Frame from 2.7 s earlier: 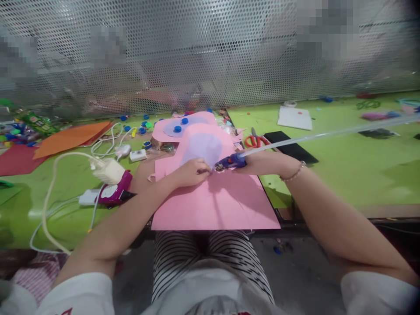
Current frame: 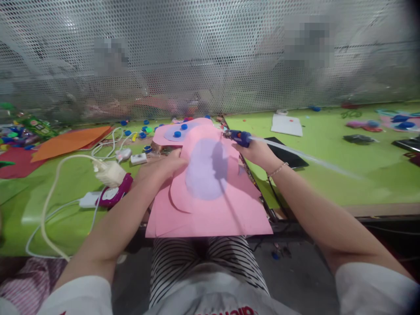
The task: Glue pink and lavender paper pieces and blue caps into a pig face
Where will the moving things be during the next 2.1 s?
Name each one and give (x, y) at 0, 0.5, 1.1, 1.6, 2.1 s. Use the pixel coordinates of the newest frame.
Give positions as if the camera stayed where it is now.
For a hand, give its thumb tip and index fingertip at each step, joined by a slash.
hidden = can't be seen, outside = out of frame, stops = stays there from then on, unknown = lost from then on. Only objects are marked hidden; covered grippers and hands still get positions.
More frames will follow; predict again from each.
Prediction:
blue hot glue gun: (240, 137) (240, 135) (220, 148) (223, 148) (216, 152)
pink paper cutout with plain lavender oval: hidden (214, 186) (218, 198) (217, 197) (217, 203)
right hand: (234, 144)/(235, 142) (227, 148)/(230, 144) (217, 160)/(219, 152) (219, 157)/(221, 153) (218, 160)/(215, 155)

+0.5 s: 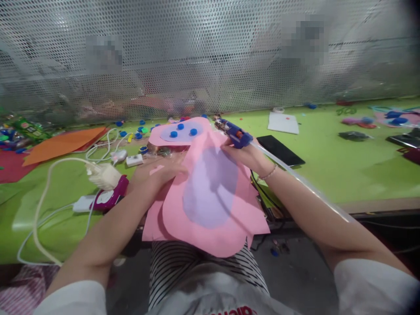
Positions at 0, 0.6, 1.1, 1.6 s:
blue hot glue gun: (236, 135) (216, 148) (220, 147) (212, 152)
pink paper cutout with plain lavender oval: (211, 186) (216, 199) (214, 197) (215, 204)
left hand: (191, 170)/(196, 159) (205, 171)/(205, 156) (203, 171)/(204, 155) (203, 172)/(204, 160)
right hand: (224, 148)/(226, 143) (213, 160)/(215, 152) (215, 157)/(218, 153) (214, 160)/(212, 155)

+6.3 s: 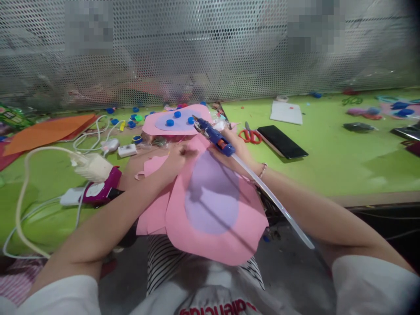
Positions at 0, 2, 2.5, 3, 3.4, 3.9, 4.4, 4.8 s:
blue hot glue gun: (215, 137) (239, 132) (239, 133) (241, 131) (236, 138) (241, 134) stops
pink paper cutout with plain lavender oval: (212, 193) hidden (167, 110) (186, 180) (210, 199) (213, 205) (214, 205) (203, 204)
right hand: (213, 149)/(214, 142) (237, 142)/(244, 131) (238, 141)/(245, 133) (239, 128)/(242, 125) (224, 142)/(222, 141) (207, 157)/(204, 159) (206, 157)/(206, 140) (213, 158)/(216, 158)

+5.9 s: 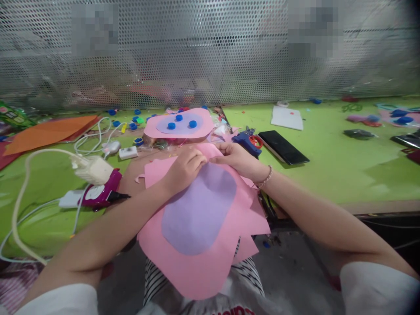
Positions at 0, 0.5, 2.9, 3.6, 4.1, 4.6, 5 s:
blue hot glue gun: (243, 140) (243, 140) (243, 140) (243, 140) (243, 140) (243, 138) (252, 134)
pink paper cutout with plain lavender oval: (199, 208) (200, 210) (193, 197) (204, 193) (206, 172) (187, 126) (177, 126)
left hand: (204, 162)/(206, 166) (201, 160)/(204, 164) (192, 162)/(190, 152) (185, 159)/(185, 152) (180, 145)/(178, 144) (153, 135)/(148, 130) (152, 137)/(139, 128)

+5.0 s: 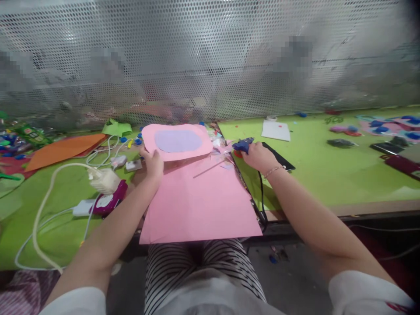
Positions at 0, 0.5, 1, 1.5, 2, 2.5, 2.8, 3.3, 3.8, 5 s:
blue hot glue gun: (243, 146) (251, 131) (252, 132) (252, 133) (250, 134) (250, 135) (250, 135) (252, 134) (226, 151) (226, 160)
rectangular pink paper sheet: (199, 201) (199, 201) (199, 201) (195, 198) (196, 198) (196, 195) (194, 191) (192, 182) (130, 127) hidden
left hand: (155, 151)/(144, 143) (166, 149)/(158, 137) (199, 235)/(203, 207) (187, 232)/(191, 215) (182, 231)/(191, 219) (186, 232)/(191, 217) (185, 226)/(190, 225) (152, 209)/(160, 204) (112, 148)/(108, 145) unknown
right hand: (242, 152)/(250, 150) (249, 138)/(251, 141) (250, 138)/(251, 143) (250, 139)/(251, 143) (248, 140)/(251, 144) (248, 141)/(251, 144) (249, 141)/(251, 144) (248, 138)/(251, 143) (229, 157)/(227, 150) (237, 155)/(241, 156)

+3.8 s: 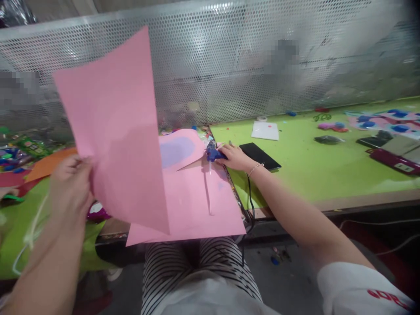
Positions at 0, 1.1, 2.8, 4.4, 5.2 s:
blue hot glue gun: (213, 153) (212, 171) stops
rectangular pink paper sheet: (120, 136) hidden (177, 151) (187, 158) (187, 156)
red-handled scissors: hidden (227, 151) (234, 152) hidden (223, 167)
right hand: (217, 159)/(217, 152) (226, 157)/(231, 158) (231, 154)/(229, 154) unknown

